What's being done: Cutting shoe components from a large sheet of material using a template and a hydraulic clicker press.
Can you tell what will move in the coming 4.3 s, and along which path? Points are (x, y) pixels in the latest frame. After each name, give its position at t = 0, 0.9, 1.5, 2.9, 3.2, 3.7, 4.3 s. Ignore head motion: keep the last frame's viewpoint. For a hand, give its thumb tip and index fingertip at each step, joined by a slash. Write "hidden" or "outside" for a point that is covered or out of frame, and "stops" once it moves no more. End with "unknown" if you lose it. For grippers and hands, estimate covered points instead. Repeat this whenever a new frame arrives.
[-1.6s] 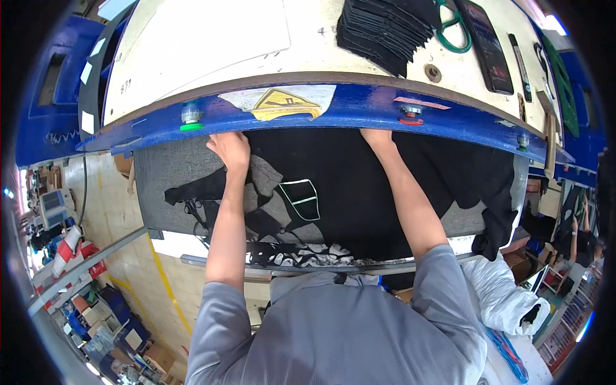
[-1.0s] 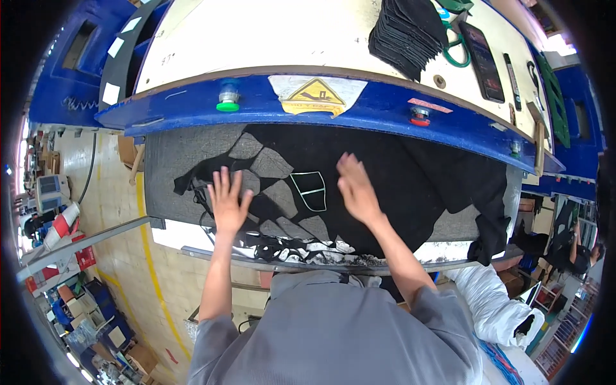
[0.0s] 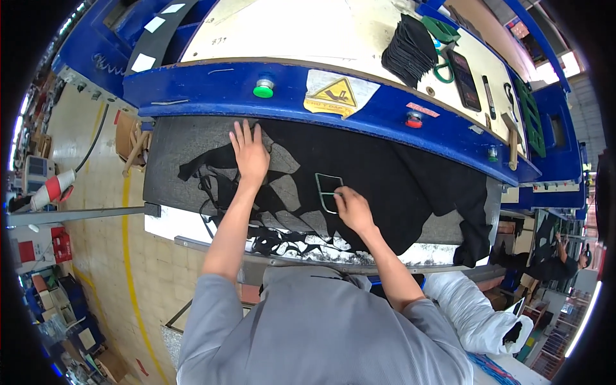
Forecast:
green metal cutting die: (329, 193) (308, 188) (308, 188) (306, 190) (311, 193) stops
left hand: (265, 145)/(262, 128) (302, 213)/(297, 201) (300, 210)/(297, 206) (301, 211)/(296, 200) (302, 212)/(298, 200) (308, 214)/(300, 201) (298, 223)/(290, 213)
right hand: (337, 197)/(338, 193) (317, 193)/(316, 188) (318, 181)/(322, 183) (323, 195)/(327, 195) (327, 200)/(331, 199) (327, 211)/(325, 192) (338, 206)/(341, 190)

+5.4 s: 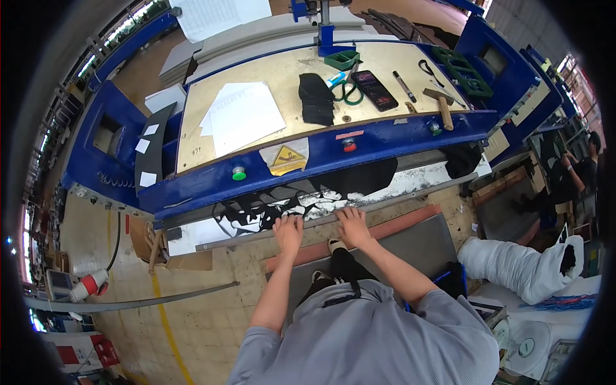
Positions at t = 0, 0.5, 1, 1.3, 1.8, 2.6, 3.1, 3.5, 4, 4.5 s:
green metal cutting die: (297, 185) (297, 185) (290, 217) (288, 211) (346, 203) (343, 201) (343, 201) (343, 201) (354, 201) (424, 224)
large black material sheet: (351, 181) (351, 181) (351, 181) (351, 181) (351, 181) (351, 181) (351, 181) (351, 181) (351, 181) (350, 202)
sliding press table with grey cutting board: (322, 195) (319, 204) (313, 213) stops
small black cut piece: hidden hidden hidden (287, 230) (301, 228) (302, 228) (297, 82) (299, 74) stops
left hand: (300, 216)/(296, 220) (304, 237)/(301, 242) (278, 224)/(276, 235) (280, 224)/(281, 230) (299, 223)/(292, 216) (296, 234)/(293, 230) (305, 231)/(304, 230) (306, 236)/(301, 225) (300, 228)/(298, 226) (304, 222)/(297, 230)
right hand: (335, 226)/(336, 213) (332, 234)/(336, 227) (294, 236)/(300, 232) (296, 223)/(301, 223) (342, 216)/(345, 212) (307, 220)/(316, 220) (294, 74)/(302, 72) (322, 129)/(327, 129) (358, 208)/(357, 204) (418, 227)/(422, 231)

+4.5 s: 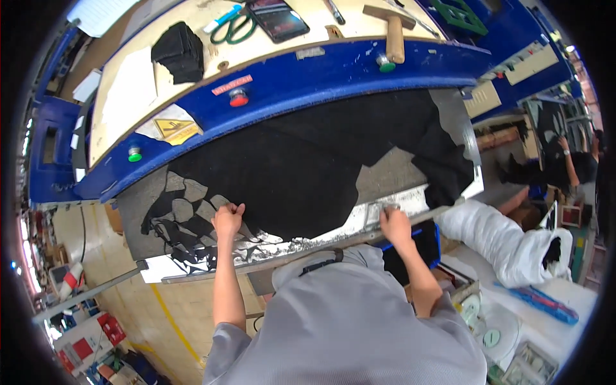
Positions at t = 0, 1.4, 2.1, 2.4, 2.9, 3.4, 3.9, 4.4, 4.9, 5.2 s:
green metal cutting die: (388, 213) hidden (374, 213) stops
large black material sheet: (298, 168) (280, 175) (257, 177) (262, 172) (255, 175) (253, 182) (266, 167) (277, 156) (324, 125) (343, 122)
left hand: (241, 205)/(235, 213) (185, 152)/(184, 151) (207, 228)/(199, 228) (150, 236)/(145, 234) (132, 209)/(129, 206) (177, 157)/(173, 150) (181, 148)/(179, 145) (209, 187)/(198, 170) (315, 114)/(305, 92) (325, 99)/(312, 89)
right hand: (381, 211)/(386, 215) (360, 167)/(370, 172) (276, 226)/(286, 229) (265, 218)/(272, 239) (242, 234)/(245, 252) (243, 236)/(243, 254) (216, 229)/(219, 245) (397, 150)/(404, 150) (370, 130)/(383, 130) (394, 128)/(398, 128)

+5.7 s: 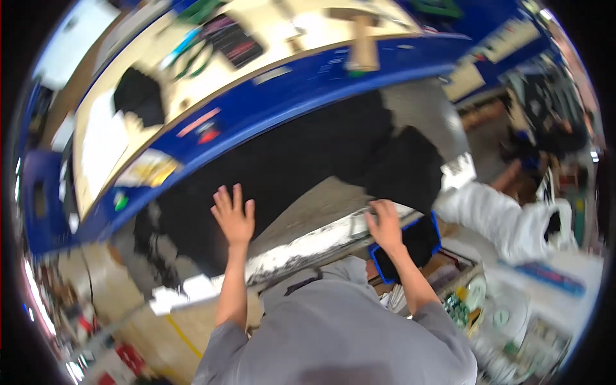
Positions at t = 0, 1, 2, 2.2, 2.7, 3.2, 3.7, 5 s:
green metal cutting die: (363, 222) (230, 239) (223, 234) (201, 252) (200, 252) (200, 247) (201, 247) (206, 254)
large black material sheet: (284, 164) (248, 186) (221, 197) stops
left hand: (250, 203)/(236, 186) (177, 178)/(161, 174) (200, 269)/(194, 257) (202, 270)/(194, 261) (207, 265)/(198, 256) (209, 264)/(196, 253) (213, 267)/(191, 246) (208, 265)/(197, 254)
right hand: (369, 213)/(373, 205) (235, 227)/(233, 223) (222, 234)/(234, 238) (206, 254)/(212, 247) (208, 260)/(202, 237) (218, 260)/(211, 247) (220, 259)/(211, 246) (221, 261)/(209, 234)

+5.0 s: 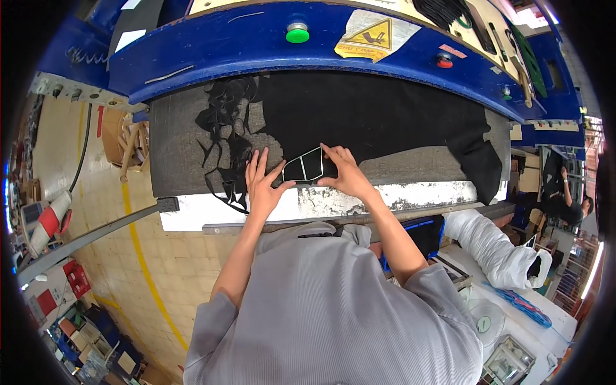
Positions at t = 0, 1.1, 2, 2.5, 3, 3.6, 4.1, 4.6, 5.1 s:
green metal cutting die: (303, 167) (307, 156) (308, 165) (307, 169) (308, 164) (314, 156) (303, 88) stops
sliding press table with grey cutting board: (335, 154) (335, 154) (335, 154) (335, 154) (335, 154) (335, 154) (350, 119) (336, 106) (349, 108)
left hand: (293, 182)/(284, 164) (287, 182)/(282, 172) (286, 177)/(280, 166) (287, 187)/(282, 179) (286, 183)/(281, 172) (279, 187)/(273, 178) (285, 161)/(280, 164) (293, 126)/(287, 130) (292, 129)/(288, 131)
right hand: (321, 181)/(322, 145) (325, 180)/(330, 149) (397, 156)/(397, 151) (317, 171)/(325, 166) (319, 175)/(323, 167) (314, 181)/(318, 169) (508, 99)/(498, 93) (478, 118)/(468, 116) (353, 139)/(356, 132)

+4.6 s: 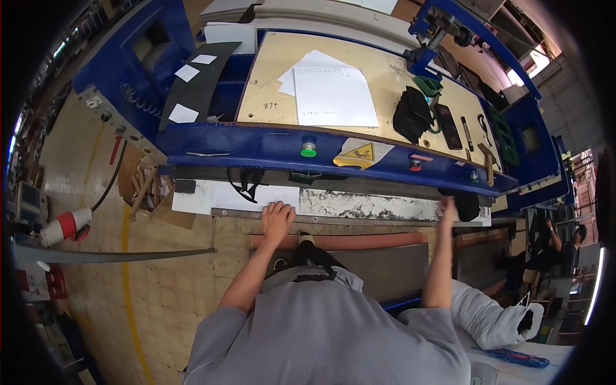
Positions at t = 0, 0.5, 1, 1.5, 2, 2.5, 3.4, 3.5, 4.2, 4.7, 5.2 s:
green metal cutting die: (304, 177) (304, 177) (308, 217) (338, 231) (338, 235) (338, 232) (347, 194) stops
sliding press table with grey cutting board: (332, 195) (340, 198) (336, 223) (336, 223) (336, 223) (336, 223) (346, 208) (349, 207) (346, 197) (339, 202) (351, 211)
small black cut piece: hidden hidden (294, 232) (307, 244) (310, 252) (302, 254) (292, 262) (292, 255) (301, 213) (297, 209) (286, 242)
left hand: (298, 208)/(293, 210) (297, 209)/(293, 211) (282, 226)/(281, 230) (293, 243)/(290, 241) (317, 253)/(314, 245) (316, 252)/(315, 246) (301, 250)/(294, 242) (296, 249)/(289, 241) (294, 208)/(287, 209) (292, 200)/(287, 202) (280, 226)/(276, 234)
right hand: (455, 200)/(447, 200) (344, 223)/(347, 217) (303, 214)/(303, 218) (347, 253)/(344, 245) (343, 250)/(342, 226) (348, 244)/(350, 224) (416, 213)/(419, 208) (452, 202)/(452, 201) (477, 177)/(470, 176) (350, 222)/(354, 210) (345, 235)/(344, 227)

